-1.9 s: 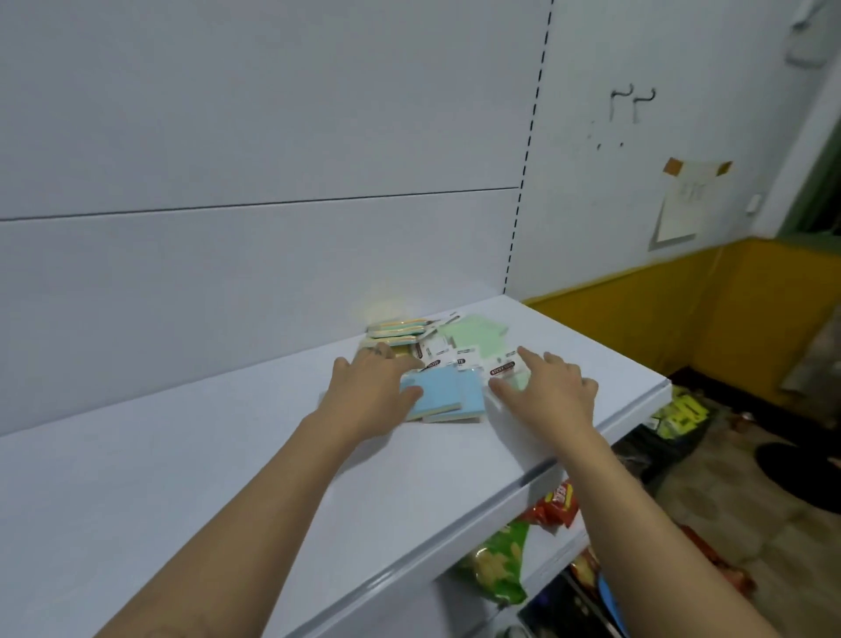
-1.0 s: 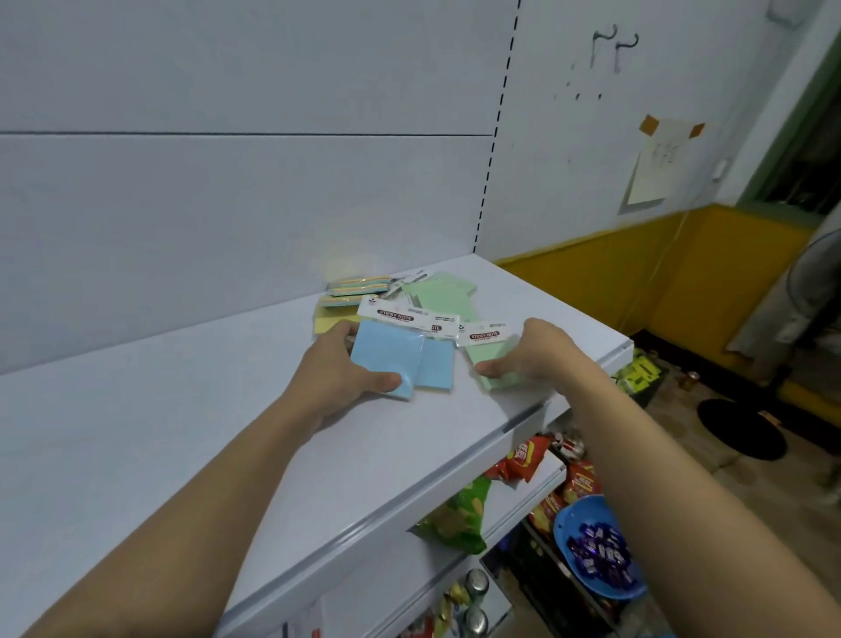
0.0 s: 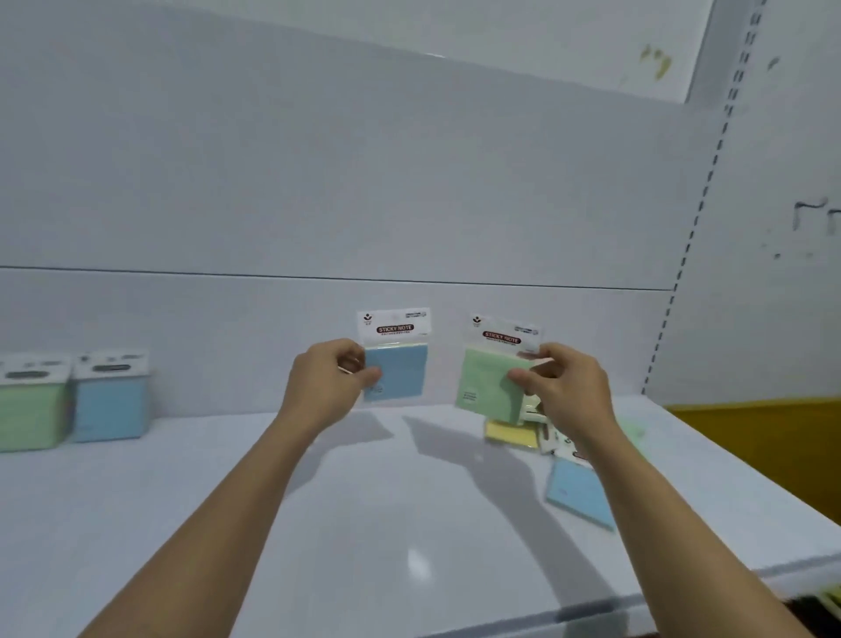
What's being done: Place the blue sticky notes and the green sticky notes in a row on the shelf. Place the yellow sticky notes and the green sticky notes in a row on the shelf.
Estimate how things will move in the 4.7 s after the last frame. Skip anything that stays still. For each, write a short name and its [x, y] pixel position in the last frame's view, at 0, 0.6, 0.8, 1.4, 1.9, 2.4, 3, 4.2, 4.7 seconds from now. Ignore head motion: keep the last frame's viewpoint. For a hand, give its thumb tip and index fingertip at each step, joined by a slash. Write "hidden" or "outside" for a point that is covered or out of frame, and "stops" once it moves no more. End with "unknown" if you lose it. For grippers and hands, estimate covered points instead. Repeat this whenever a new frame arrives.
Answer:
blue sticky note pack: [394, 357] [84, 400] outside outside outside [84, 397] [143, 406] [118, 406] [118, 406]
green sticky note pack: [497, 371] [213, 377] [132, 400] outside outside outside outside outside hidden
left hand: [379, 372]/[370, 369] [32, 425]/[12, 421] outside outside outside outside outside/[0, 410] [283, 402]/[293, 360] [472, 448]/[473, 407]
right hand: [511, 375]/[519, 363] [232, 374]/[237, 362] [155, 396]/[160, 384] outside/[16, 410] [4, 404]/[36, 377] [61, 404]/[71, 404] [110, 411]/[133, 387] [336, 389]/[369, 342] [552, 448]/[583, 420]

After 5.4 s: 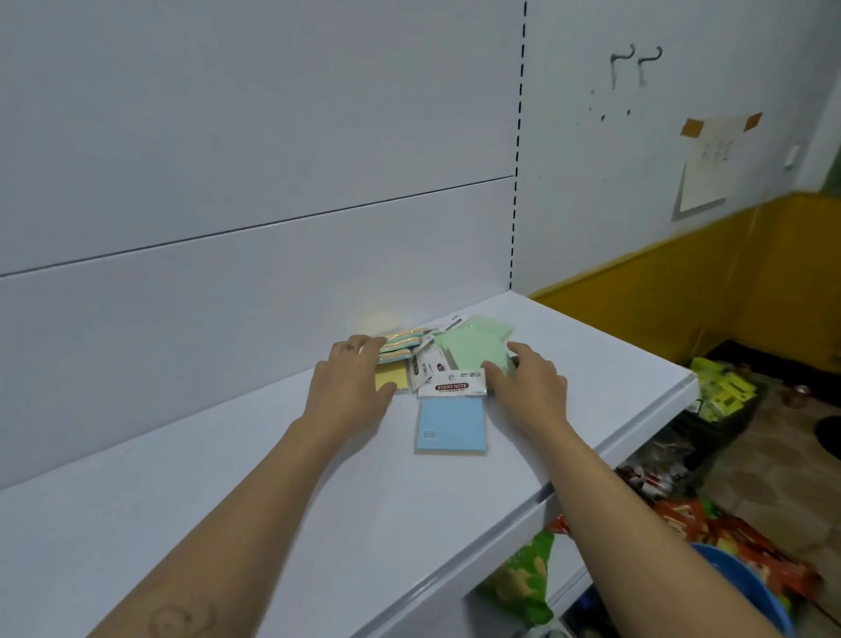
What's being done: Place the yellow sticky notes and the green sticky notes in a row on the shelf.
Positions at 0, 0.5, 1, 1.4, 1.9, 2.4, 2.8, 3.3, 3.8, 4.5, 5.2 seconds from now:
yellow sticky note pack: [397, 339] [399, 357] [400, 378] [393, 387] [377, 406] [386, 379] [381, 382] [294, 350] outside outside outside
green sticky note pack: [469, 350] [475, 352] [477, 360] [497, 352] [489, 354] [478, 353] [469, 363] [380, 326] [85, 383] outside outside
left hand: [392, 380]/[382, 335] [380, 379]/[387, 359] [401, 390]/[393, 402] [389, 411]/[353, 366] [356, 400]/[351, 396] [365, 396]/[353, 384] [370, 408]/[362, 394] [273, 383]/[262, 370] outside outside outside
right hand: [492, 361]/[510, 343] [486, 370]/[510, 341] [497, 381]/[496, 338] [512, 361]/[537, 353] [504, 355]/[500, 348] [495, 374]/[494, 361] [483, 382]/[483, 374] [400, 347]/[403, 338] [110, 403]/[113, 395] outside outside

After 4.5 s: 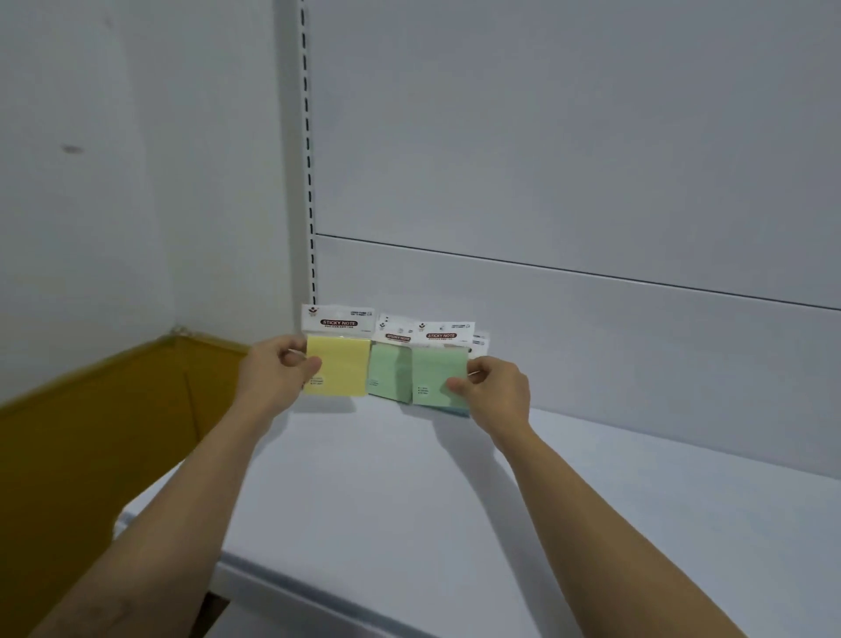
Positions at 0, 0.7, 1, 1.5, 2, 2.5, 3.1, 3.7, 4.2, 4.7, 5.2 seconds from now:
green sticky note pack: [440, 366] [388, 363] [390, 363] [389, 366] [382, 364] stops
left hand: [315, 364]/[315, 357] [308, 355]/[307, 346] [315, 354]/[313, 352] [328, 367]/[318, 353] [333, 362]/[320, 334] [444, 360]/[443, 318] [726, 421]/[723, 359] outside outside outside outside
right hand: [448, 382]/[457, 377] [390, 379]/[411, 375] [389, 378]/[413, 368] [390, 380]/[412, 368] [389, 375]/[430, 342] [464, 352]/[494, 301] [770, 417]/[834, 356] outside outside outside outside

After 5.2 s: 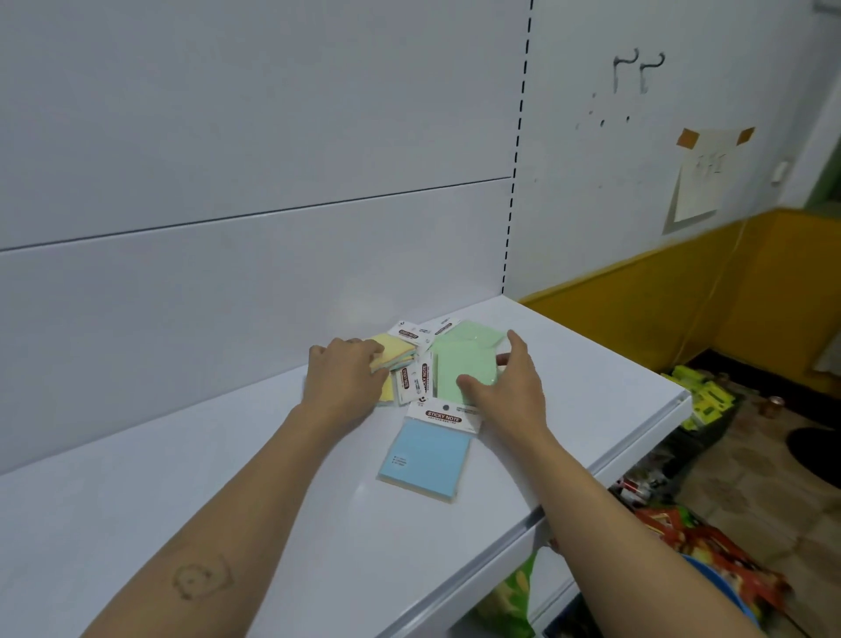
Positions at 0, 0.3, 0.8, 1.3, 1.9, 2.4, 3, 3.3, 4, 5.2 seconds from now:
yellow sticky note pack: [393, 347] [385, 377] [377, 394] [366, 397] [374, 378] [377, 374] [270, 339] [110, 337] outside outside
green sticky note pack: [461, 372] [458, 375] [475, 335] [450, 352] [453, 362] [453, 360] [392, 309] [243, 287] outside outside
left hand: [386, 363]/[380, 344] [390, 384]/[388, 388] [379, 411]/[342, 383] [347, 414]/[344, 393] [356, 404]/[344, 396] [360, 398]/[352, 392] [246, 371]/[236, 361] [80, 378]/[64, 368] outside outside
right hand: [460, 373]/[510, 328] [478, 363]/[484, 355] [508, 358]/[503, 351] [480, 377]/[475, 375] [466, 383]/[468, 377] [468, 378]/[470, 373] [409, 328]/[412, 320] [272, 311]/[273, 303] outside outside

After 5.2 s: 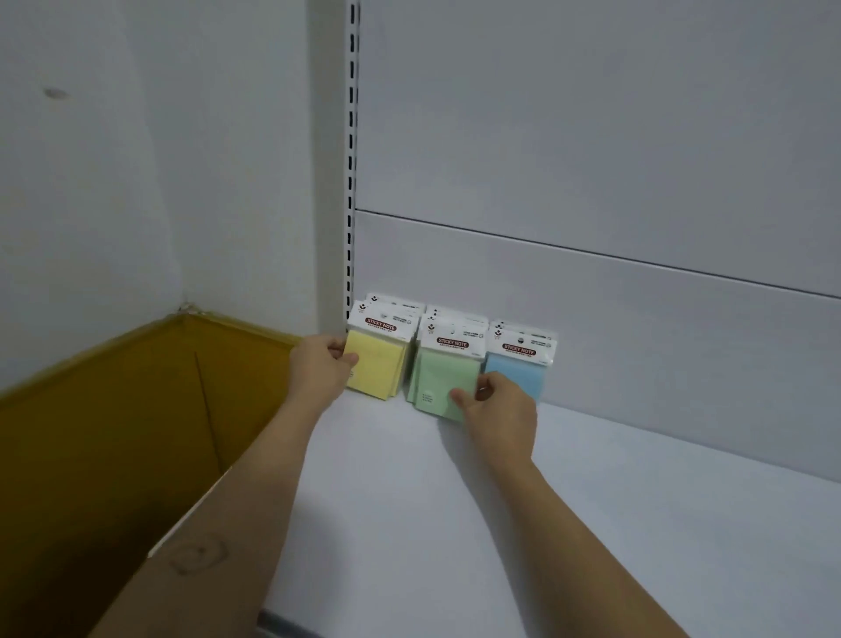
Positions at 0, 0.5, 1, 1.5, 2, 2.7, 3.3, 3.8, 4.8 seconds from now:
left hand: [355, 356]/[351, 349] [372, 362]/[361, 354] [375, 376]/[355, 353] [415, 373]/[396, 330] [612, 389]/[598, 335] outside outside outside outside
right hand: [457, 389]/[470, 394] [446, 388]/[474, 377] [446, 390]/[474, 383] [470, 384]/[505, 346] [642, 391]/[685, 331] outside outside outside outside

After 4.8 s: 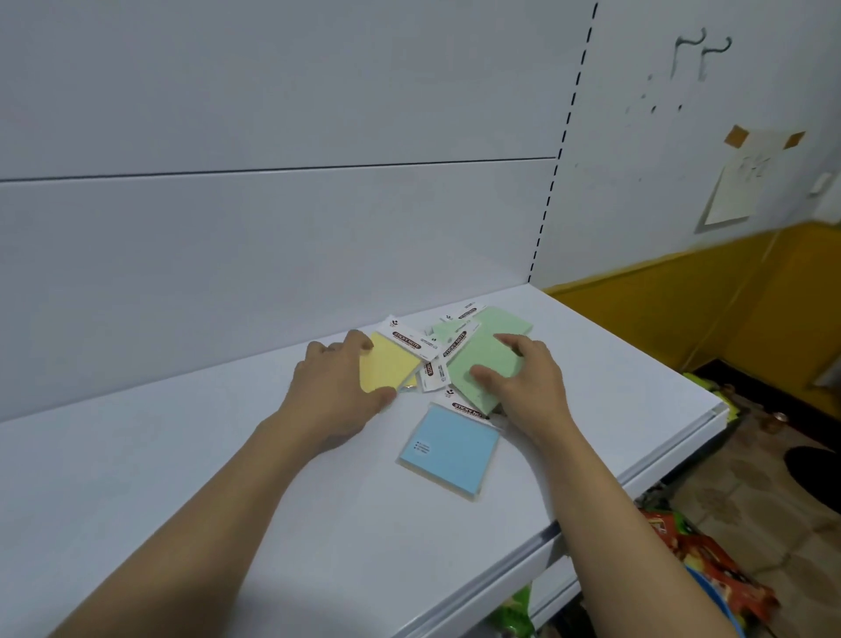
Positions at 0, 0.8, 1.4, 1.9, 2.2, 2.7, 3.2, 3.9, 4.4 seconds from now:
yellow sticky note pack: [392, 358] [377, 352] [333, 323] outside outside outside outside outside outside
green sticky note pack: [477, 364] [480, 341] [451, 301] [71, 282] outside outside outside outside outside
left hand: [392, 387]/[370, 348] [367, 383]/[342, 362] [313, 350]/[289, 340] outside outside unknown
right hand: [474, 364]/[494, 334] [484, 351]/[495, 345] [462, 316]/[466, 309] [178, 306]/[173, 296] outside outside outside outside outside

